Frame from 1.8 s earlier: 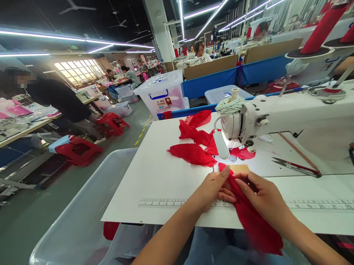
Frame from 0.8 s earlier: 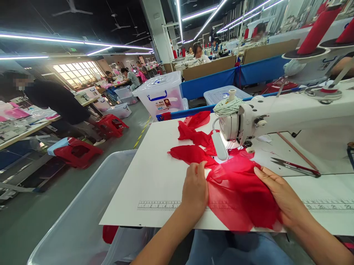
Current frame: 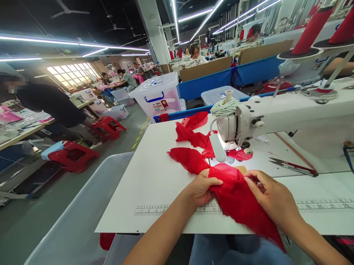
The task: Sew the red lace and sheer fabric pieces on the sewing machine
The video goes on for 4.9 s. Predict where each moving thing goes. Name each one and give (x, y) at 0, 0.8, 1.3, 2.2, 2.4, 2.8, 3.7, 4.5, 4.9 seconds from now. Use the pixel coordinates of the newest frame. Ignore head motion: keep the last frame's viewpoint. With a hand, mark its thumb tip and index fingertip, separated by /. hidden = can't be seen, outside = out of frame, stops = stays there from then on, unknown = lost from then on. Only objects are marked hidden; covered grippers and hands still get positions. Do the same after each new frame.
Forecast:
long red lace and sheer fabric piece: (230, 190) (227, 187) (233, 189) (222, 178) (219, 173) (216, 170) (207, 173) (201, 178) (202, 174)
left hand: (229, 183)/(228, 175) (220, 189)/(223, 174) (223, 188)/(230, 177) (212, 161)/(217, 162) (205, 160)/(208, 159) (195, 158)/(201, 154) (197, 158)/(195, 158) (188, 177)/(183, 168) (218, 201)/(221, 192)
right hand: (246, 178)/(246, 179) (249, 184)/(247, 191) (253, 157)/(253, 161) (240, 170)/(235, 165) (238, 168)/(234, 164) (241, 171)/(242, 164) (242, 169)/(241, 164) (233, 180)/(230, 171) (236, 177)/(232, 168)

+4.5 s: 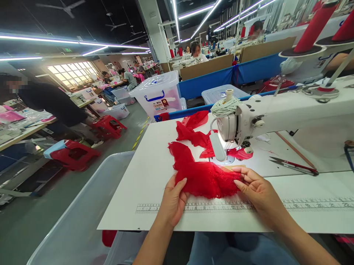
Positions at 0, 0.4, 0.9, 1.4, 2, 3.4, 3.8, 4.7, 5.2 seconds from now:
long red lace and sheer fabric piece: (202, 177) (202, 173) (197, 168) (196, 168) (195, 166) (194, 168) stops
red and black thread snips: (294, 166) (294, 166) (294, 166) (294, 166) (294, 166) (279, 181) (250, 178) (246, 174) (311, 169)
left hand: (189, 176)/(184, 167) (218, 200)/(221, 191) (222, 168)/(223, 169) (222, 167)/(225, 170) (222, 168)/(219, 174) (223, 170)/(228, 169) (224, 170)/(229, 168) (226, 173)/(231, 172) (229, 182)/(225, 167)
right hand: (233, 179)/(230, 171) (237, 176)/(233, 168) (231, 168)/(233, 162) (233, 167)/(234, 163) (232, 169)/(232, 165) (260, 187)/(256, 176) (247, 183)/(240, 169) (234, 170)/(235, 171) (310, 176)/(312, 168)

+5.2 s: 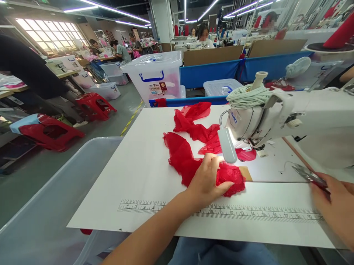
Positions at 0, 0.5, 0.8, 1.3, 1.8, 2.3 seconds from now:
long red lace and sheer fabric piece: (194, 168) (206, 194) (205, 198) (226, 192) (214, 183) (214, 176)
red and black thread snips: (313, 178) (323, 184) stops
left hand: (232, 186)/(229, 169) (209, 175)/(207, 188) (205, 168)/(212, 177) (216, 168)/(229, 175) (206, 159)/(226, 166) (220, 191)/(216, 172)
right hand: (312, 186)/(312, 177) (261, 201)/(245, 192) (238, 179)/(217, 181) (269, 171)/(260, 173) (253, 192)/(236, 191) (244, 179)/(243, 173)

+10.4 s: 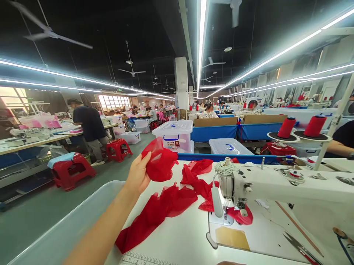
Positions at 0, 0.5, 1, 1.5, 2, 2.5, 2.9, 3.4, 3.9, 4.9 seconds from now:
small red sheer fabric piece: (160, 160) (208, 249) (210, 264) outside outside outside (229, 257) (227, 255) (221, 246) (224, 229)
left hand: (155, 151)/(157, 151) (202, 243)/(205, 233) (209, 228)/(202, 240) (224, 241)/(219, 234) (228, 233)/(230, 238) (231, 236)/(232, 239) (227, 231)/(227, 228) (227, 233)/(228, 228) (214, 216)/(218, 220) (205, 212)/(211, 210)

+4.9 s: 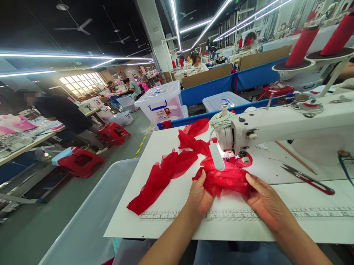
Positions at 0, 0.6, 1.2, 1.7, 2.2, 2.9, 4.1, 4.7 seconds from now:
small red sheer fabric piece: (224, 178) (220, 176) (220, 177) (240, 204) (233, 205) (217, 198) (217, 199) (221, 205)
left hand: (204, 168)/(209, 166) (197, 169)/(201, 165) (198, 169)/(201, 165) (233, 238)/(231, 231) (225, 190)/(225, 198) (204, 184)/(210, 181) (199, 175)/(195, 169) (235, 177)/(227, 184)
right hand: (244, 173)/(242, 172) (241, 177)/(244, 165) (242, 178)/(245, 166) (269, 187)/(267, 183) (270, 187)/(266, 179) (237, 197)/(237, 204) (243, 187)/(240, 186) (349, 147)/outside

